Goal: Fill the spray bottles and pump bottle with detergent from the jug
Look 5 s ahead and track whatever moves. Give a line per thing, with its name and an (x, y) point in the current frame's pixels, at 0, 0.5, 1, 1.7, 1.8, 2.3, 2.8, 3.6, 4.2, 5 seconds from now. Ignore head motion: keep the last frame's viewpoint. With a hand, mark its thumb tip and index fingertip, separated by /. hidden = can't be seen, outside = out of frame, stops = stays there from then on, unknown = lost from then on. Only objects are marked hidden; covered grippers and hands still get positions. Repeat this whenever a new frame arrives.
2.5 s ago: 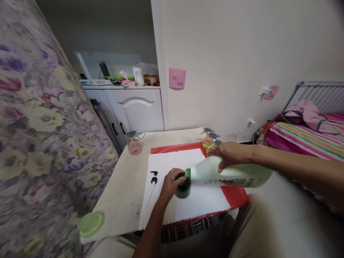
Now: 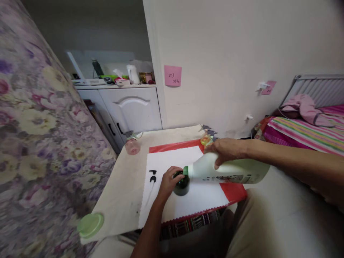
pale green detergent jug: (228, 168) (228, 169) (228, 169) (229, 179) (229, 176) (203, 154) (190, 151) stops
black pump head with tube: (153, 178) (153, 178) (153, 178) (153, 178) (153, 178) (153, 178) (153, 178) (153, 178) (153, 180) (156, 157)
left hand: (183, 176)/(185, 172) (183, 176)/(185, 172) (183, 176)/(185, 172) (183, 175)/(184, 170) (183, 174)/(184, 170) (175, 174)/(174, 166) (170, 182)/(168, 177) (172, 189)/(171, 182) (154, 184)/(151, 181) (161, 160)/(157, 158)
right hand: (215, 167)/(207, 158) (215, 166)/(206, 158) (215, 167)/(207, 158) (222, 172)/(213, 162) (224, 168)/(214, 155) (208, 152)/(212, 140) (194, 152)/(199, 143) (197, 163)/(197, 158) (196, 186)/(194, 177) (190, 195)/(188, 177)

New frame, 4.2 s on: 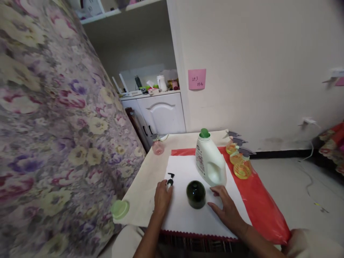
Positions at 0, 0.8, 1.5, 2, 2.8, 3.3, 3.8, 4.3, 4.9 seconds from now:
dark green pump bottle: (196, 194) (195, 194) (197, 194) (197, 194) (208, 205) (208, 208) stops
black pump head with tube: (170, 181) (169, 163) (189, 175) (190, 183) (199, 184) (199, 184) (198, 185) (199, 185) (197, 188)
left hand: (171, 186)/(169, 182) (172, 167)/(170, 163) (192, 179)/(187, 172) (196, 186)/(193, 181) (199, 188)/(197, 182) (202, 190)/(199, 181) (200, 191)/(196, 182) stops
right hand: (212, 202)/(211, 191) (205, 209)/(204, 188) (205, 208)/(204, 186) (198, 209)/(199, 181) (208, 222)/(206, 188) (210, 224)/(207, 189) (210, 224)/(207, 189) (210, 224)/(207, 189) (210, 227)/(206, 190)

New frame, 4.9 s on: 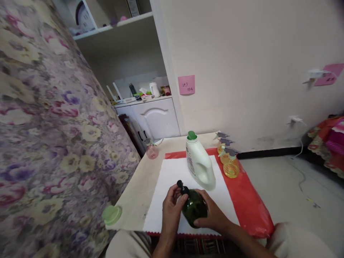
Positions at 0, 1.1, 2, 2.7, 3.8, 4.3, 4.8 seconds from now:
dark green pump bottle: (195, 208) (195, 206) (196, 209) (196, 214) (198, 207) (199, 213) (199, 215)
left hand: (187, 194)/(181, 184) (189, 191)/(184, 183) (190, 194)/(186, 187) (190, 197)/(190, 189) (189, 190)/(187, 185) (191, 197)/(193, 192) (192, 199)/(195, 192)
right hand: (195, 226)/(193, 191) (196, 229)/(193, 191) (196, 230)/(193, 193) (203, 236)/(192, 195) unknown

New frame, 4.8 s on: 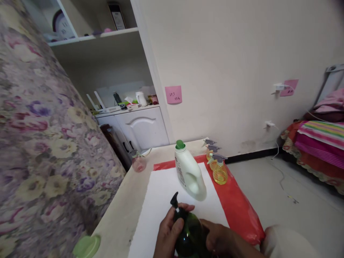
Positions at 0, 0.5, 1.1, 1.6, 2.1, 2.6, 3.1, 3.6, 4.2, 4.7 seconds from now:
dark green pump bottle: (190, 234) (185, 222) (203, 216) (229, 191) stops
black pump head with tube: (176, 206) (176, 208) (197, 193) (226, 173) stops
left hand: (183, 217)/(186, 207) (187, 212)/(182, 205) (190, 208)/(185, 195) (185, 212)/(183, 207) (187, 216)/(186, 212) stops
right hand: (209, 257)/(184, 230) (187, 251)/(187, 201) (206, 235)/(201, 196) (234, 200)/(229, 177) (232, 197)/(229, 177) (231, 201)/(230, 179) (229, 199)/(231, 179) stops

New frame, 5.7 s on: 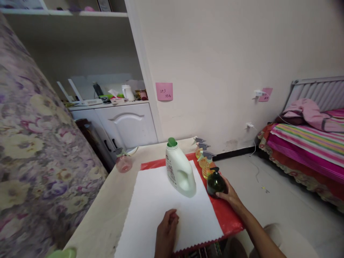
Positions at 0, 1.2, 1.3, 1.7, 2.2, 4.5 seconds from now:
pink spray bottle: (124, 163) (124, 163) (124, 163) (124, 163) (124, 163) (149, 217)
left hand: (177, 217)/(177, 213) (167, 231)/(165, 213) (167, 233)/(163, 214) (163, 234)/(155, 214) (155, 233)/(145, 218) (141, 221)/(143, 199)
right hand: (217, 192)/(219, 174) (177, 229)/(174, 215) (175, 232)/(171, 217) (173, 235)/(170, 219) (173, 234)/(171, 218) (165, 228)/(165, 207)

